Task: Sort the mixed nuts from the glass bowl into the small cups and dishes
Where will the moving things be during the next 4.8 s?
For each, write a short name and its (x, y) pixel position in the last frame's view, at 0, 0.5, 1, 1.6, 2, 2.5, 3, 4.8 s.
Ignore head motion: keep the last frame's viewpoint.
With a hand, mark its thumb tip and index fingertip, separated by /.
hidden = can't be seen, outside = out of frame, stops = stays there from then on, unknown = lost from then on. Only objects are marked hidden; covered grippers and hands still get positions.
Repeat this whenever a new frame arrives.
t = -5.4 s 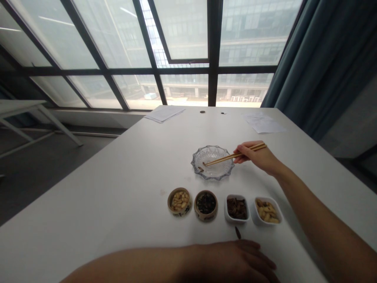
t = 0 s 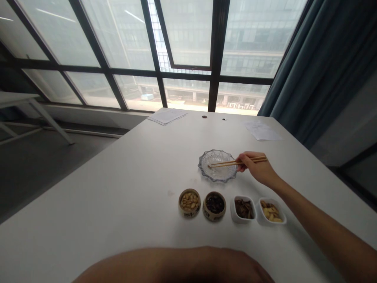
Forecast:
pair of wooden chopsticks: (239, 162) (242, 162) (324, 212) (346, 194) (293, 189) (282, 186) (289, 187) (289, 187)
right hand: (238, 153)/(236, 163) (245, 150)/(241, 160) (329, 197)/(313, 206) (357, 186)/(340, 187) (296, 194)/(285, 189) (291, 195)/(276, 187) (302, 272)/(285, 258) unknown

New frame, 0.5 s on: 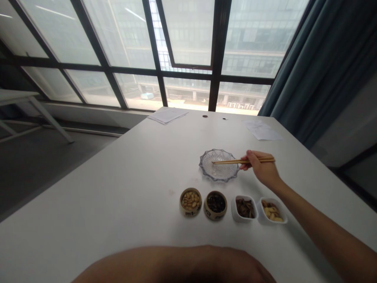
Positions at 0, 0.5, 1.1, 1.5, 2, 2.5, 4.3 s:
pair of wooden chopsticks: (243, 161) (326, 211) (348, 194) (294, 189) (283, 186) (290, 187) (290, 187)
right hand: (246, 150)/(243, 160) (332, 197)/(315, 205) (359, 186)/(342, 186) (297, 194)/(286, 189) (292, 195)/(276, 187) (304, 271)/(287, 257) unknown

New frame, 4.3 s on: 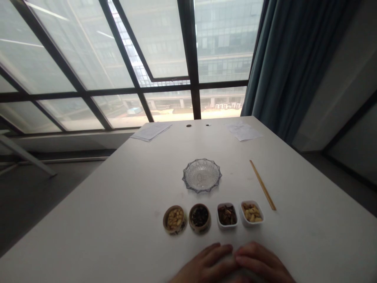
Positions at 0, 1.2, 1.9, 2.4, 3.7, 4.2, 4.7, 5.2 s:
round ceramic cup with black markings: (174, 220) (170, 225) (191, 167) (189, 169) (169, 211) (168, 216) stops
round ceramic cup with black markings: (200, 218) (200, 218) (200, 218) (200, 218) (200, 218) (200, 218) (200, 220) (186, 183)
small white square dish: (227, 216) (227, 216) (227, 216) (227, 216) (227, 216) (227, 216) (225, 217) (226, 173)
small white square dish: (252, 214) (250, 217) (213, 170) (206, 168) (245, 197) (244, 204) stops
left hand: outside/(242, 277) (175, 236)/(169, 210) (186, 175)/(195, 158) (191, 171)/(200, 166) (174, 221)/(172, 197) (198, 246)/(195, 199) (203, 235)/(196, 204) (186, 195)/(185, 173)

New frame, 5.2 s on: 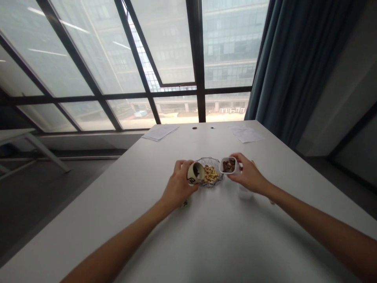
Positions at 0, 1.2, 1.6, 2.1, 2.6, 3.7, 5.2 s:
round ceramic cup with black markings: (196, 174) (199, 160) (198, 160) (198, 161) (196, 157) (200, 163) (200, 162)
small white square dish: (229, 166) (218, 158) (219, 158) (214, 163) (216, 157) (213, 163) (219, 154)
left hand: (196, 183)/(195, 165) (194, 161)/(204, 158) (193, 160)/(203, 155) (194, 161)/(207, 158) (191, 162)/(198, 150) (195, 165)/(206, 159) (197, 166)/(205, 154)
right hand: (229, 175)/(228, 161) (223, 159)/(211, 156) (224, 165)/(215, 153) (219, 161)/(208, 159) (220, 163)/(213, 150) (221, 165)/(210, 159) (218, 160)/(220, 148)

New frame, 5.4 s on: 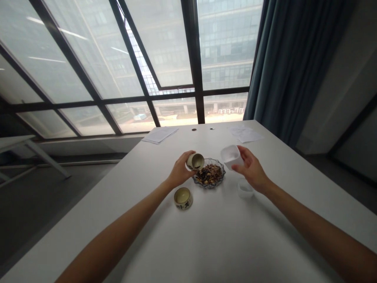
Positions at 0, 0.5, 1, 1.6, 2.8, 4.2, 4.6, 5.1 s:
pair of wooden chopsticks: (263, 182) (263, 182) (264, 180) (272, 170) (232, 165) (229, 171) (228, 170) (230, 172)
round ceramic cup with black markings: (196, 163) (196, 171) (194, 173) (195, 178) (203, 166) stops
small white square dish: (231, 156) (222, 215) stops
left hand: (197, 169)/(196, 153) (201, 179)/(195, 161) (200, 182)/(192, 163) (200, 188)/(195, 167) (205, 171)/(204, 157) (196, 167)/(208, 160) stops
right hand: (230, 166)/(233, 150) (227, 236)/(220, 205) (273, 178)/(266, 181) (273, 171)/(271, 176) (227, 156)/(216, 166) (220, 166)/(223, 179) (223, 162)/(222, 177) (225, 162)/(217, 170)

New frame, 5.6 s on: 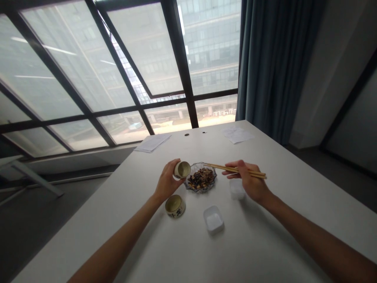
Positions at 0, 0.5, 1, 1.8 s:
pair of wooden chopsticks: (237, 171) (240, 190) (243, 207) (258, 173)
round ceramic cup with black markings: (182, 171) (186, 232) (196, 225) (196, 208)
small white square dish: (213, 219) (213, 219) (213, 219) (216, 204)
left hand: (184, 176)/(181, 161) (190, 248)/(185, 217) (197, 244)/(195, 211) (180, 215)/(174, 187)
right hand: (237, 160)/(226, 167) (262, 170)/(256, 176) (226, 240)/(214, 210) (236, 198)/(233, 179)

